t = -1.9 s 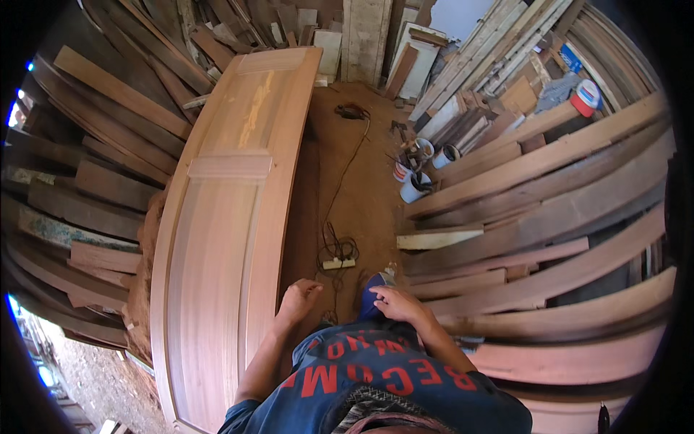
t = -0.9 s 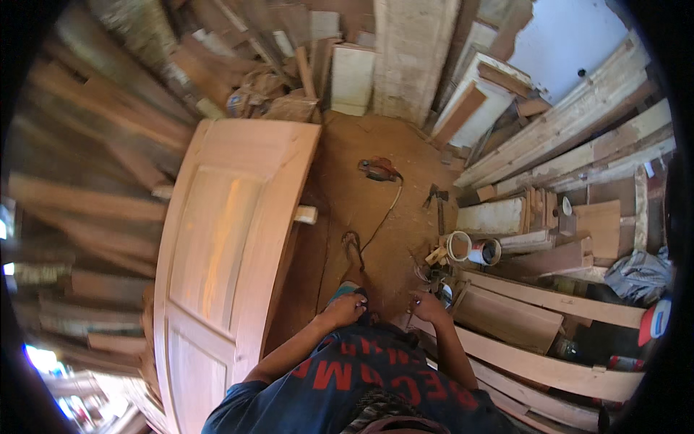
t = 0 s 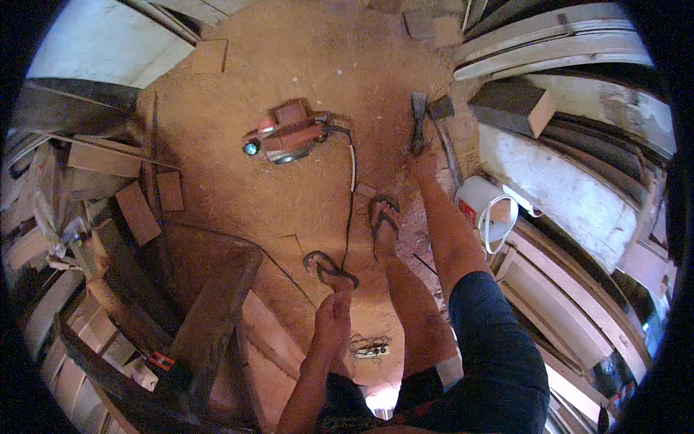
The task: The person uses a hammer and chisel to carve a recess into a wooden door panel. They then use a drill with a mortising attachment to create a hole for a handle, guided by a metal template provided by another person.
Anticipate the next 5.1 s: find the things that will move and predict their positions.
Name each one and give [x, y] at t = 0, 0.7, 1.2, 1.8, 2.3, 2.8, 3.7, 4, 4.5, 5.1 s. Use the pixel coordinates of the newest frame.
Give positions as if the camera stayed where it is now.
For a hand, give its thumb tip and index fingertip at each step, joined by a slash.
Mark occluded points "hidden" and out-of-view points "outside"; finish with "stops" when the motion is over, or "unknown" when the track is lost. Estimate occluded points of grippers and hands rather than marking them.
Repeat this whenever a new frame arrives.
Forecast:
wide-bladed chisel: [418, 123] [341, 215] [315, 302] [314, 357] [205, 294] [199, 284] [239, 333] [218, 320] [241, 352] [100, 312]
hatchet with dark wooden handle: [446, 138] [444, 151] [427, 159] [513, 398] hidden hidden hidden hidden outside hidden
left hand: [347, 302]/[344, 296] [353, 215]/[356, 198] [342, 292]/[324, 271] outside outside/[119, 421] [124, 431]/[103, 410] outside/[152, 432] [159, 431]/[139, 417] outside/[164, 425] [81, 381]/[68, 372]
right hand: [407, 156]/[422, 143] [439, 166]/[460, 156] [422, 148]/[418, 160] [469, 334]/[485, 309] unknown

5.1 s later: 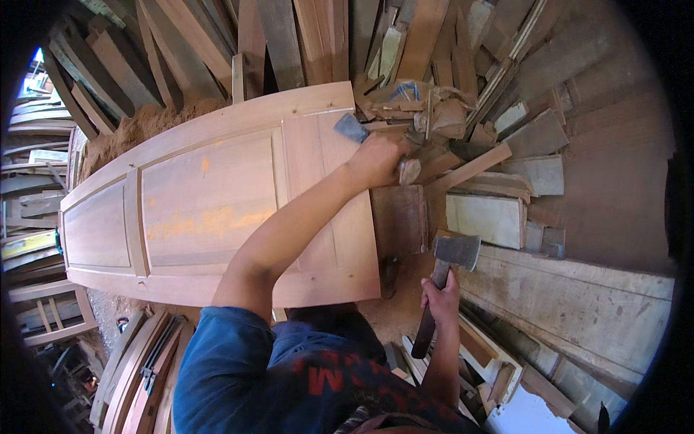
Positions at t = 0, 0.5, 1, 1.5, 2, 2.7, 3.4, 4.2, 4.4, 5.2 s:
wide-bladed chisel: [376, 149] [371, 125] [371, 123] [364, 130] [338, 129] [314, 119] [221, 307] [171, 267] [168, 261] [161, 282]
hatchet with dark wooden handle: [442, 282] [480, 258] [426, 198] [433, 207] [451, 198] [368, 186] [362, 294] [244, 299] [229, 273] [212, 260]
left hand: [394, 174]/[405, 155] [389, 145]/[395, 132] [380, 143]/[392, 129] [379, 154]/[392, 140] [356, 145]/[363, 137] [337, 137]/[343, 129] [243, 309]/[236, 302] [182, 265]/[180, 259] [176, 255]/[173, 249] [173, 281]/[169, 274]
right hand: [424, 280]/[432, 275] [470, 244]/[478, 245] [410, 183]/[420, 183] [418, 196]/[427, 194] [436, 185]/[445, 183] [362, 180]/[371, 177] [344, 293]/[351, 286] [231, 289]/[239, 291] [215, 258]/[223, 259] [201, 265]/[208, 254]

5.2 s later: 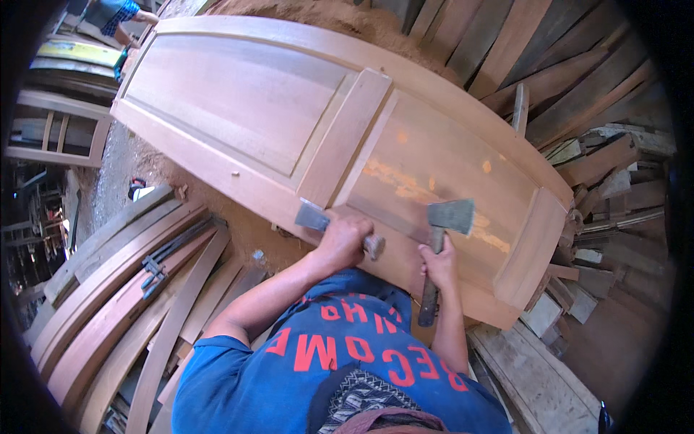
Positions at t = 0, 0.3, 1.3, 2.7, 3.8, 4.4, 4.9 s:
wide-bladed chisel: [339, 230] [408, 128] [411, 95] [137, 135] [132, 93] [134, 95] [128, 98]
hatchet with dark wooden handle: [437, 250] [475, 225] [448, 163] [182, 126] [165, 81] [146, 74] [144, 84]
left hand: [362, 239]/[365, 231] [424, 152]/[427, 148] [427, 112]/[433, 107] [147, 136]/[144, 131] [137, 89]/[139, 84] [140, 89]/[139, 85] [134, 92]/[132, 89]
right hand: [419, 245]/[426, 236] [460, 212]/[469, 213] [444, 151]/[454, 151] [175, 126]/[181, 126] [163, 81]/[165, 81] [145, 77]/[146, 76] [142, 86]/[145, 84]

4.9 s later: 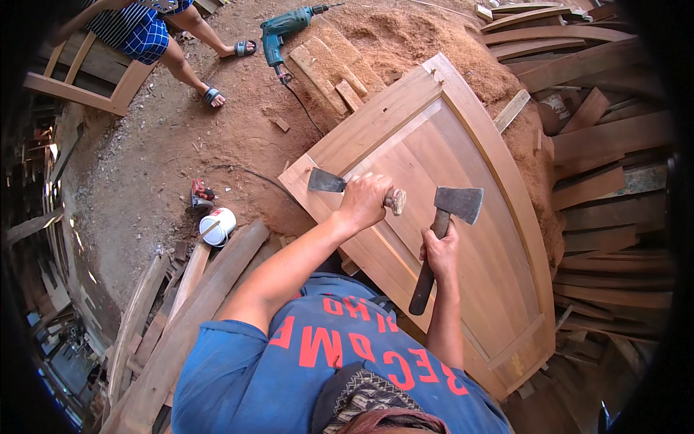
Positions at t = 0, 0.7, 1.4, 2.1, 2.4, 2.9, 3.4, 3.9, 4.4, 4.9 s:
wide-bladed chisel: [357, 191] [357, 175] [454, 151] [463, 121] [461, 118] [452, 110] [449, 106] [460, 153] [465, 266] [465, 266]
hatchet with dark wooden handle: [439, 238] [470, 221] [471, 243] [526, 221] [510, 183] [515, 183] [516, 176] [503, 201] [483, 254] [478, 264]
left hand: [383, 199]/[385, 196] [378, 177]/[386, 169] [465, 175]/[468, 172] [469, 142]/[475, 142] [466, 139]/[471, 139] [460, 133]/[465, 132] [453, 130]/[459, 129] [460, 178]/[476, 177] [405, 213]/[437, 205] [292, 217]/[295, 201]
right hand: [425, 228]/[431, 225] [444, 208]/[447, 209] [446, 237]/[452, 239] [505, 211]/[509, 217] [477, 180]/[484, 181] [483, 180]/[486, 183] [468, 171]/[473, 171] [466, 198]/[465, 193] [461, 246]/[472, 247] [476, 254]/[488, 257]

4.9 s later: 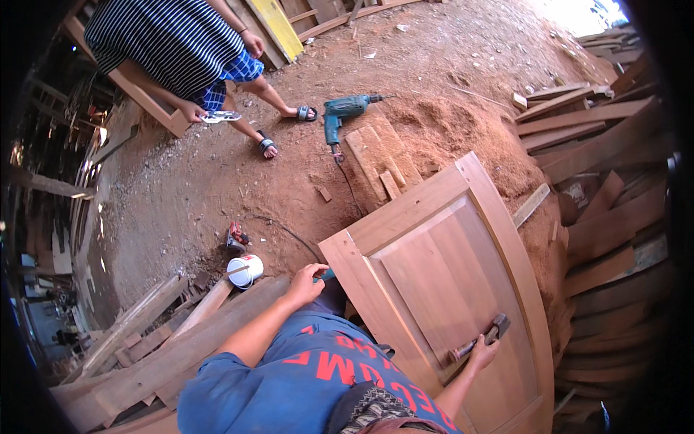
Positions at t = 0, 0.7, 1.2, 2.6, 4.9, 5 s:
silver metal template with cutouts: [221, 116] [221, 116] [221, 116] [222, 18] [224, 30] [225, 30]
left hand: [322, 280]/[327, 267] [260, 236]/[261, 228] [247, 263]/[247, 254] [253, 267]/[254, 259] [263, 246]/[266, 238] [264, 246]/[266, 238]
right hand: [481, 337]/[493, 340] [384, 229]/[389, 229] [264, 156]/[269, 163] [258, 31]/[257, 32] [267, 52]/[267, 53] [266, 52]/[266, 53]

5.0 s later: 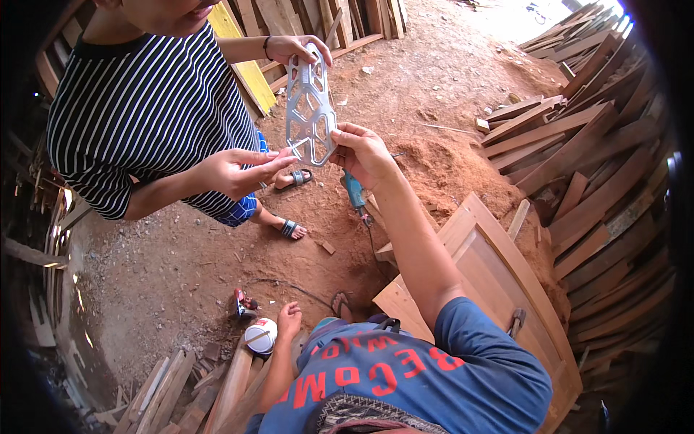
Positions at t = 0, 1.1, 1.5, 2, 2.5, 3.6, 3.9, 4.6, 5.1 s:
silver metal template with cutouts: [310, 106] [317, 105] [323, 103] [331, 102] [332, 104] [372, 136] [393, 158] [359, 260] [307, 271]
left hand: [298, 312]/[296, 303] [306, 308]/[305, 298] [300, 290]/[298, 279] [305, 279]/[304, 266] [301, 270]/[301, 255] [316, 241]/[322, 226] [336, 239]/[345, 225] [338, 264]/[336, 266] [297, 273]/[295, 276]
right hand: [333, 131]/[329, 131] [338, 129]/[335, 129] [345, 127]/[341, 127] [353, 124]/[347, 122] [358, 124]/[352, 122] [402, 156]/[394, 153] [427, 180]/[416, 175] [370, 237]/[370, 242] [345, 204]/[362, 189]

